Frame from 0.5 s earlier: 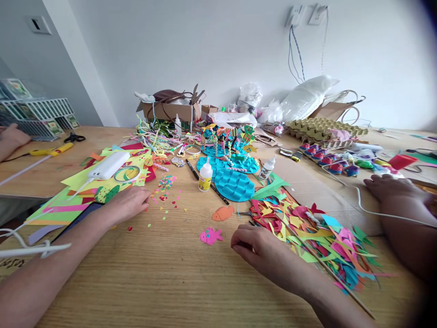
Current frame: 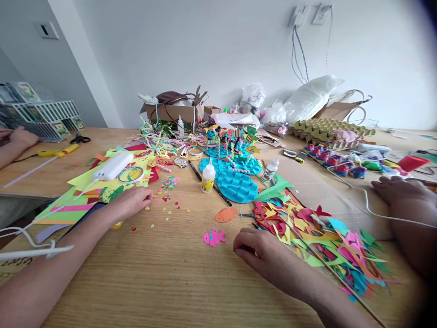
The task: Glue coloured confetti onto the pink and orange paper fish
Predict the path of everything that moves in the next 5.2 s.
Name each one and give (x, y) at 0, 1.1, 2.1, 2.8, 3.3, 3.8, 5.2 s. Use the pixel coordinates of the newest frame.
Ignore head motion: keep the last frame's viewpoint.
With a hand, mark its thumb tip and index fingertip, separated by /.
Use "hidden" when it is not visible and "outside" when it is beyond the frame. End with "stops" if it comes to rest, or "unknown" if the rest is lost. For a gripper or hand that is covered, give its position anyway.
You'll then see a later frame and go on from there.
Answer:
left hand: (149, 199)/(147, 205) (150, 202)/(152, 202) (145, 207)/(144, 210) (144, 202)/(146, 204) (147, 203)/(145, 206) (152, 203)/(147, 208) (193, 224)/(192, 225)
right hand: (241, 248)/(238, 259) (234, 250)/(234, 262) (237, 252)/(236, 264) (237, 254)/(235, 266) (238, 254)/(236, 267) (239, 256)/(236, 268) (197, 224)/(194, 228)

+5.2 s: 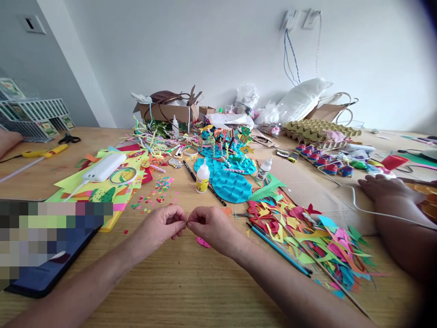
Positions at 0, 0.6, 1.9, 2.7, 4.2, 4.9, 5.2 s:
yellow confetti dot: hidden (191, 238) hidden hidden (206, 243) stops
left hand: (187, 225)/(185, 226) (189, 239)/(187, 243) (191, 243)/(202, 249) (194, 242)/(202, 249) (192, 243)/(203, 249) (193, 243)/(207, 244) (196, 247)/(209, 246)
right hand: (191, 225)/(187, 229) (200, 235)/(194, 239) (211, 240)/(210, 245) (208, 240)/(211, 244) (211, 240)/(207, 245) (215, 233)/(210, 238) (227, 229)/(221, 235)

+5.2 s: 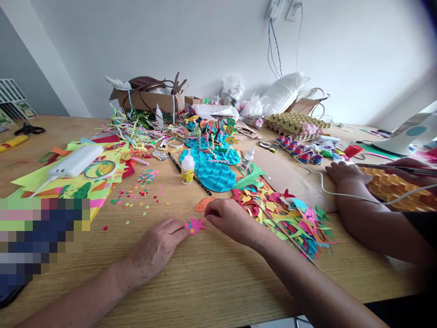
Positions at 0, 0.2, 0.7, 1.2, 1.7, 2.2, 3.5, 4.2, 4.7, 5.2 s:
green confetti dot: (128, 222) (128, 222) (128, 222) (127, 222) (127, 222) (126, 222) hidden (185, 217) (184, 216) hidden
left hand: (181, 236)/(195, 234) (180, 234)/(193, 233) (133, 210)/(138, 214) (104, 222)/(106, 225) (126, 219)/(126, 225) (122, 217)/(122, 223) (175, 211)/(169, 208) (187, 215)/(186, 210) (183, 217)/(186, 211) (186, 218)/(188, 214)
right hand: (212, 216)/(206, 222) (207, 222)/(201, 228) (204, 223)/(198, 230) (205, 224)/(198, 232) (208, 223)/(203, 230) (207, 224)/(202, 231) (191, 222)/(186, 228) (186, 221)/(186, 221) (191, 220)/(187, 220) (190, 222)/(186, 224)

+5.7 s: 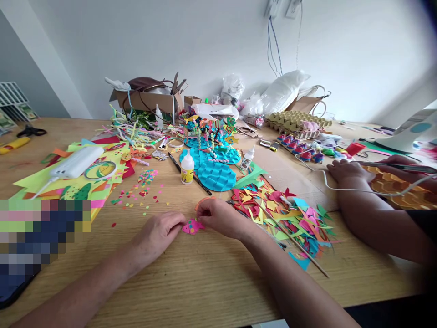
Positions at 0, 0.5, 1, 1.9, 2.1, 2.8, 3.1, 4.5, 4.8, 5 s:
left hand: (181, 225)/(188, 230) (180, 227)/(187, 233) (180, 227)/(187, 233) (180, 226)/(186, 232) (180, 226)/(185, 232) (180, 226)/(186, 232) (167, 213)/(175, 215) (120, 206)/(122, 209) stops
right hand: (203, 220)/(198, 223) (198, 224)/(194, 226) (197, 224)/(194, 225) (200, 219)/(195, 222) (197, 222)/(193, 225) (198, 222)/(193, 225) (197, 211)/(193, 216) (200, 209)/(196, 214) stops

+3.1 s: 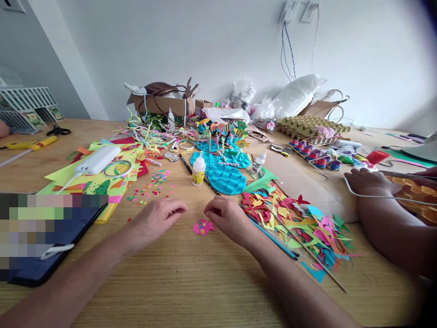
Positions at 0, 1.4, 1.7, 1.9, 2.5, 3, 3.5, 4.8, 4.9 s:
small confetti dot: hidden (141, 202) (141, 202) (140, 203) (168, 210) (198, 217) (199, 219) hidden hidden
left hand: (180, 212)/(187, 214) (135, 202)/(137, 206) (134, 202)/(136, 205) (134, 203)/(136, 205) (187, 216)/(183, 218) (203, 218)/(197, 223) (203, 221)/(198, 224) (195, 224)/(199, 230) (195, 225)/(200, 230)
right hand: (209, 212)/(204, 216) (212, 210)/(208, 215) (213, 210)/(208, 215) (213, 210)/(208, 215) (207, 218)/(204, 222) (203, 223)/(201, 224) (205, 223)/(201, 226) (210, 224)/(209, 229) (210, 225)/(210, 229)

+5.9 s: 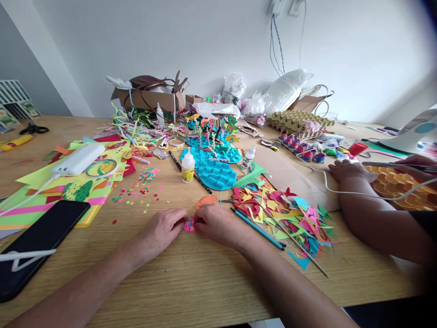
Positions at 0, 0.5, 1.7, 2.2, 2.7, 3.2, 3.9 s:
left hand: (183, 223)/(187, 229) (182, 223)/(186, 228) (183, 222)/(188, 227) (127, 190)/(130, 194) (115, 193)/(117, 197) (125, 191)/(126, 194) (124, 191)/(127, 196)
right hand: (200, 223)/(196, 226) (200, 225)/(194, 227) (198, 220)/(193, 225) (197, 209)/(193, 215) stops

